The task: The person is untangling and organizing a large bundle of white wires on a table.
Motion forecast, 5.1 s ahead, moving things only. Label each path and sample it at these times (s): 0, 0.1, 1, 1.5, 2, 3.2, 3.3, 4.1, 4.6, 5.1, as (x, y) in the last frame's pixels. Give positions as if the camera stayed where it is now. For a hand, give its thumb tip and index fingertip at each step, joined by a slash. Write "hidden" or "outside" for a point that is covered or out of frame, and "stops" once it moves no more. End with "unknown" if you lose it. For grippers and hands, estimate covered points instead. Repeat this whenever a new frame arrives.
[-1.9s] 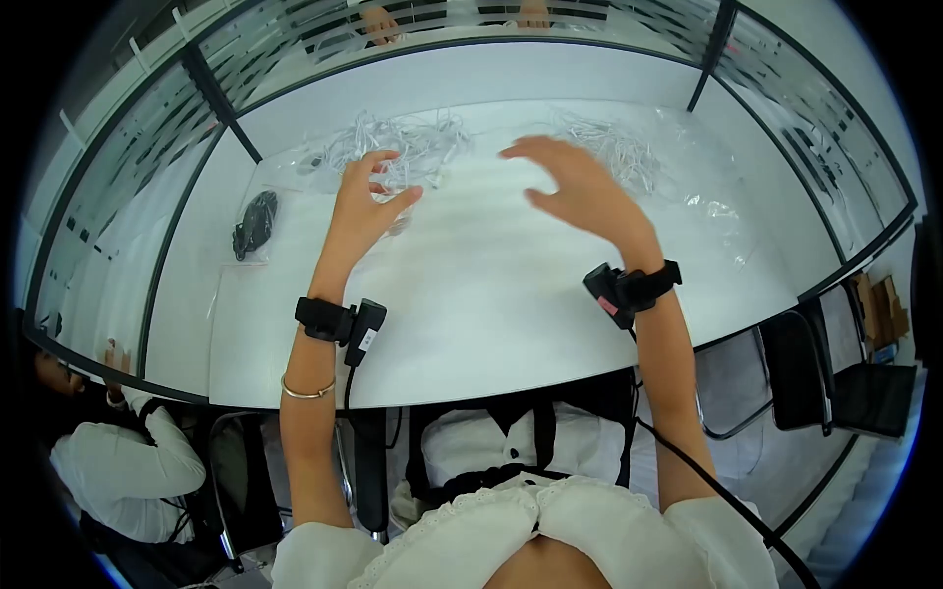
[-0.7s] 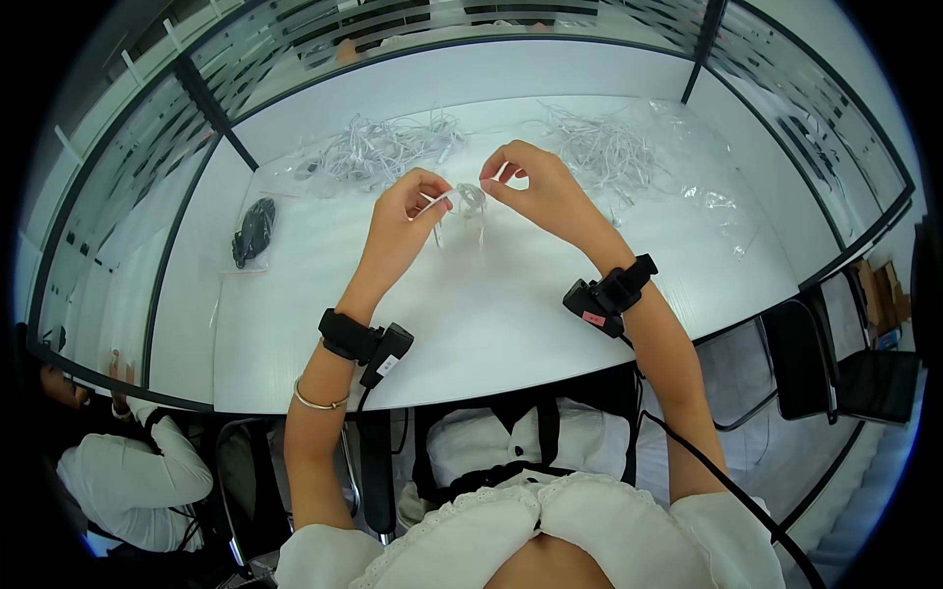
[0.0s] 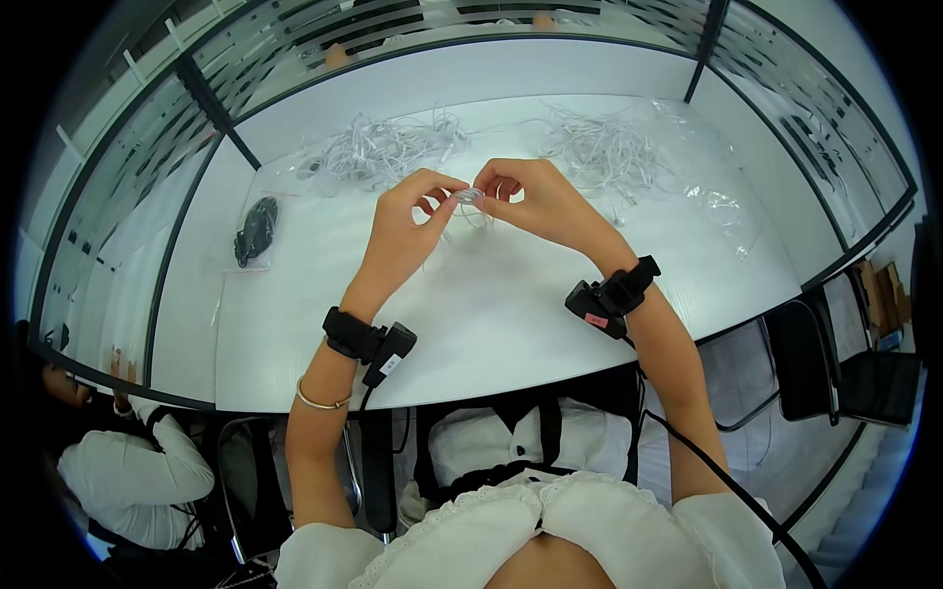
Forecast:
white wired earphones: (469, 200) (470, 202) (473, 204) (471, 198) (474, 198) (489, 205) (490, 196) (645, 52) hidden hidden
pile of loose white earphones: (606, 152) (606, 152) (606, 152) (606, 152) (606, 152) (606, 152) (606, 152) (606, 152) (614, 160) (635, 142)
left hand: (456, 203)/(461, 191) (457, 205)/(462, 196) (460, 214)/(458, 203) (454, 203)/(449, 201) (467, 214)/(460, 215) (481, 214)/(487, 221) (483, 214)/(491, 224) (424, 177)/(443, 156) (400, 210)/(395, 173) (435, 216)/(433, 206)
right hand: (480, 203)/(485, 197) (481, 205)/(487, 198) (485, 197)/(495, 198) (487, 181)/(492, 194) (494, 185)/(504, 197) (507, 155)/(522, 182) (501, 165)/(525, 188) (631, 44)/(617, 48) (616, 186)/(578, 132) (620, 154)/(591, 130)

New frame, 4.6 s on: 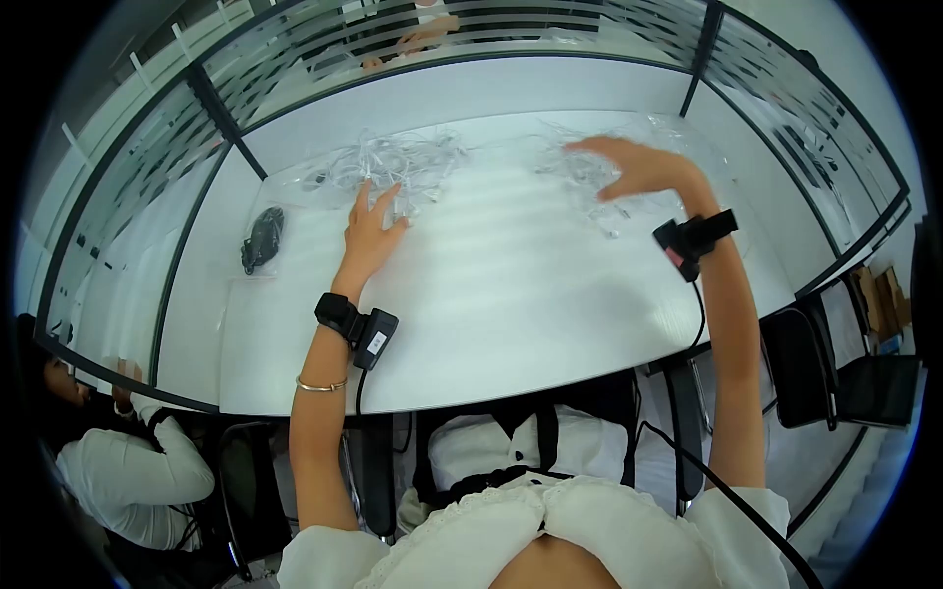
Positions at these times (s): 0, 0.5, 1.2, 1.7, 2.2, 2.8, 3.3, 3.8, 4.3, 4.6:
white wired earphones: hidden hidden (439, 207) (473, 178) (485, 179) (439, 193) (530, 112) (573, 100) (576, 119) (468, 191)
pile of bundled white earphones: (392, 165) (393, 169) (399, 176) (419, 179) (432, 184) (439, 207) (447, 196) (446, 186) stops
pile of loose white earphones: (603, 174) (625, 156) stops
left hand: (401, 222)/(396, 186) (435, 228)/(433, 219) (392, 208)/(395, 189) (387, 199)/(391, 167) (375, 190)/(370, 177) (428, 201)/(429, 183) (344, 189)/(345, 178) (340, 185)/(339, 168) (345, 187)/(330, 165) (430, 187)/(436, 169)
right hand: (607, 198)/(570, 148) (612, 168)/(585, 145) (451, 198)/(445, 201) (473, 175)/(469, 170) (493, 174)/(493, 169) (449, 195)/(446, 180) (541, 104)/(535, 105) (595, 90)/(580, 92) (584, 78)/(558, 90) (479, 183)/(480, 188)

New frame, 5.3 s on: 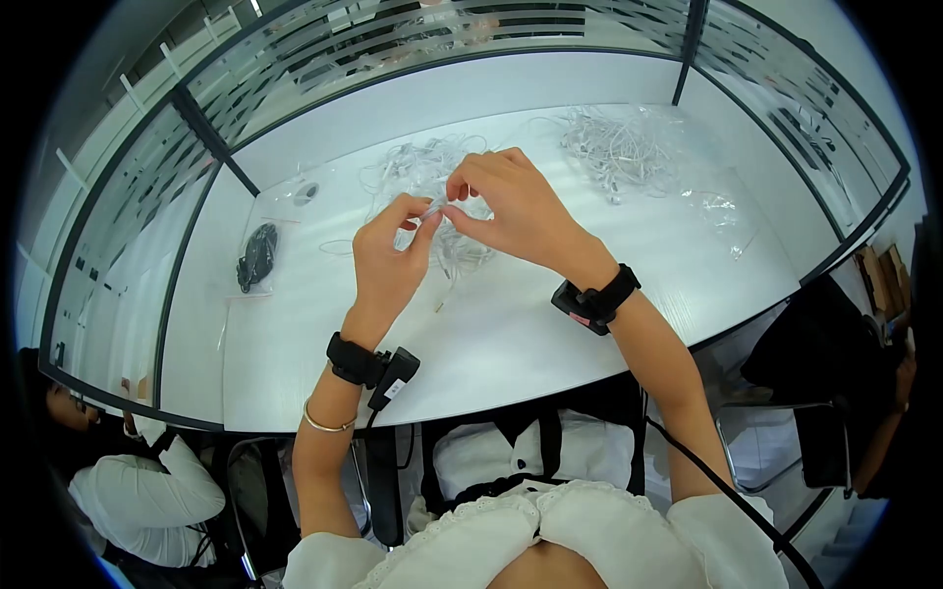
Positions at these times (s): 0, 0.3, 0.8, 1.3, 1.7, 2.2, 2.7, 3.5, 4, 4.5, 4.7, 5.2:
white wired earphones: (439, 209) (449, 223) (449, 213) (455, 226) (459, 209) (480, 213) (464, 219) (485, 176) (609, 147) hidden hidden hidden
white wired earphones: hidden hidden hidden hidden hidden hidden hidden hidden hidden (455, 238) (450, 230) (437, 210)
left hand: (436, 214)/(427, 210) (445, 229)/(438, 227) (438, 216)/(434, 211) (441, 231)/(441, 224) (441, 218)/(438, 215) (475, 243)/(457, 245) (477, 251)/(467, 250) (411, 204)/(421, 185) (467, 267)/(478, 230) (454, 250)/(462, 231) (450, 238)/(452, 222) (428, 208)/(420, 197)
right hand: (453, 210)/(465, 202) (458, 227)/(476, 216) (463, 212)/(473, 206) (470, 232)/(484, 222) (481, 200)/(496, 203) (491, 188)/(514, 196) (490, 180)/(508, 191) (519, 135)/(518, 168) (636, 143)/(636, 90) (598, 162)/(592, 148) (608, 154)/(606, 143) (463, 216)/(444, 166)

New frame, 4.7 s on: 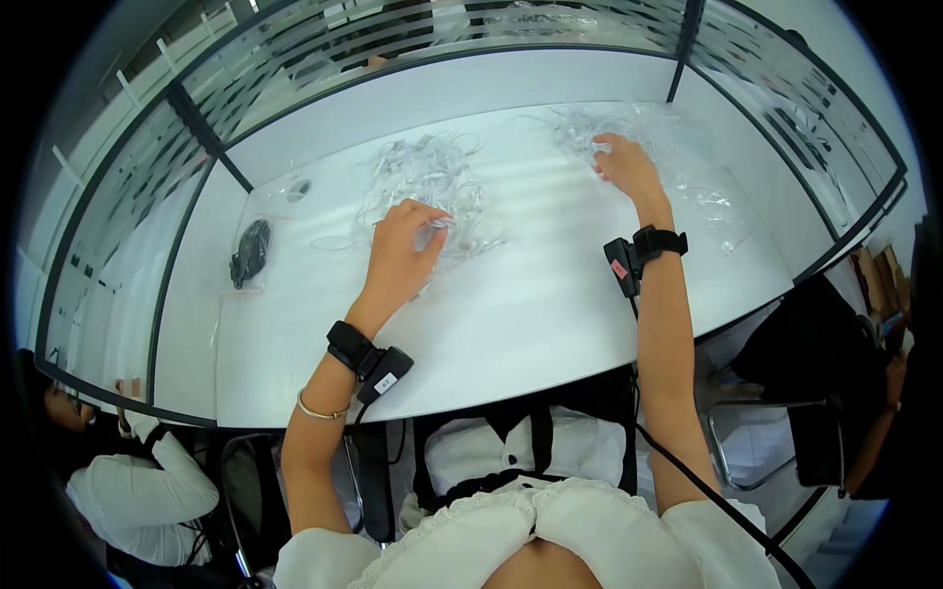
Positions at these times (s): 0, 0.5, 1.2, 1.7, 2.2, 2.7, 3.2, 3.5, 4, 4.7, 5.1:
white wired earphones: (441, 225) (427, 205) (346, 177) (428, 192) (429, 207) (443, 198) (440, 211) (450, 212) (451, 218) (442, 220) (437, 202)
left hand: (441, 234)/(443, 218) (417, 203)/(410, 192) (344, 175)/(331, 167) (419, 204)/(422, 183) (419, 211)/(415, 206) (435, 211)/(434, 202) (437, 223)/(430, 224) (430, 211)/(428, 231) (447, 231)/(433, 234) (433, 231)/(429, 221) (418, 211)/(413, 206)
right hand: (600, 151)/(599, 140) (453, 211)/(434, 162) (448, 174)/(444, 162) (438, 199)/(451, 186) (439, 210)/(448, 198) (458, 196)/(469, 188) (458, 203)/(470, 200) (467, 194)/(479, 202) (469, 197)/(487, 208) (455, 218)/(482, 222) (462, 183)/(491, 207)

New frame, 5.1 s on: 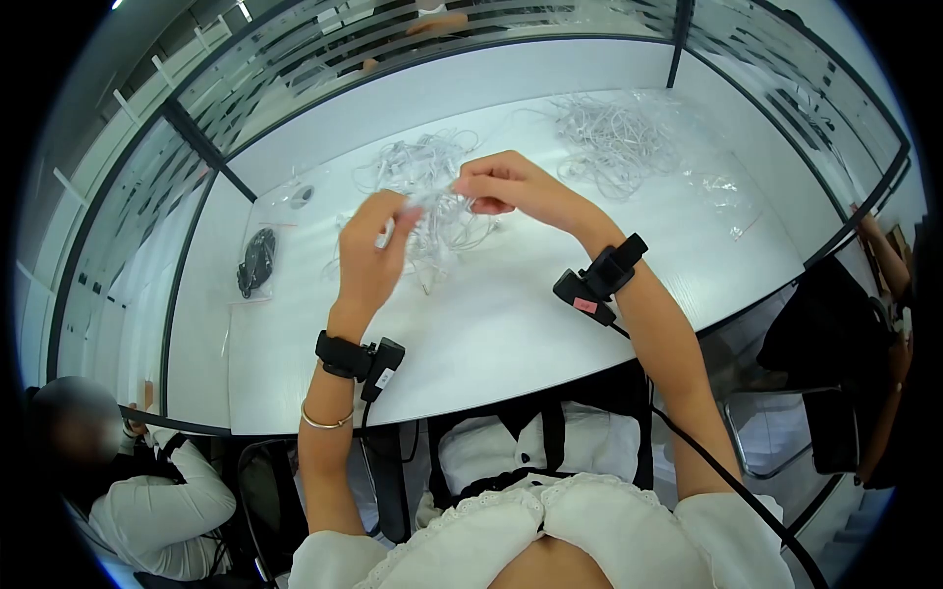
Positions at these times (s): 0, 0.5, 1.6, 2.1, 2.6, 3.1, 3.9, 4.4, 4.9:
white wired earphones: (432, 203) (434, 191) (561, 142) (616, 137) hidden hidden hidden hidden hidden
white wired earphones: hidden hidden hidden hidden (462, 212) (518, 160) (536, 131) (435, 207) (428, 200)
left hand: (413, 213)/(409, 208) (383, 194)/(399, 196) (424, 209)/(432, 187) (439, 235)/(437, 209) (427, 231)/(429, 214) (386, 220)/(391, 196) (412, 223)/(419, 211) (413, 217)/(401, 203) (427, 211)/(420, 206)
right hand: (455, 183)/(487, 205) (467, 167)/(480, 186) (543, 106)/(542, 133) (624, 138)/(640, 127) (470, 224)/(461, 202) (536, 157)/(541, 157) (535, 95)/(541, 115) (441, 205)/(474, 210) (443, 193)/(459, 192)

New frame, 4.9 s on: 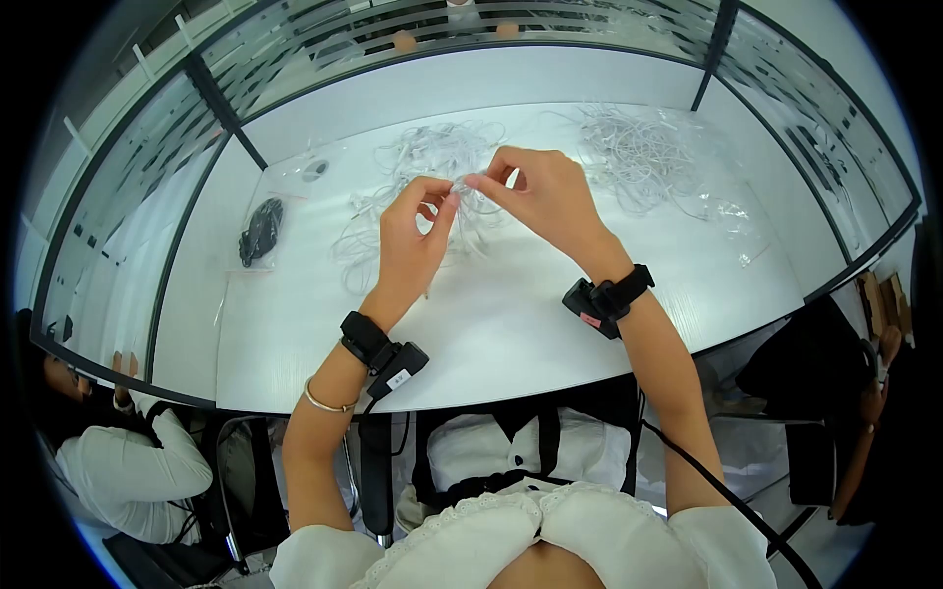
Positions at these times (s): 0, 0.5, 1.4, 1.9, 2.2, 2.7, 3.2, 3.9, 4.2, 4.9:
white wired earphones: (460, 188) (466, 207) (475, 209) (467, 218) (472, 213) (470, 210) (468, 186) (475, 200) (479, 185) (464, 182)
left hand: (458, 199)/(451, 193) (453, 209)/(451, 206) (460, 221)/(459, 216) (459, 230)/(452, 228) (463, 222)/(453, 223) (463, 219)/(458, 214) (444, 195)/(448, 190) (462, 215)/(450, 212) (460, 207)/(446, 203) (426, 180)/(433, 182)
right hand: (478, 183)/(492, 184) (480, 211)/(485, 202) (490, 206)/(498, 191) (481, 220)/(492, 208) (485, 212)/(494, 205) (487, 207)/(500, 205) (494, 178)/(500, 184) (496, 192)/(505, 188) (502, 173)/(508, 179) (494, 181)/(503, 191)

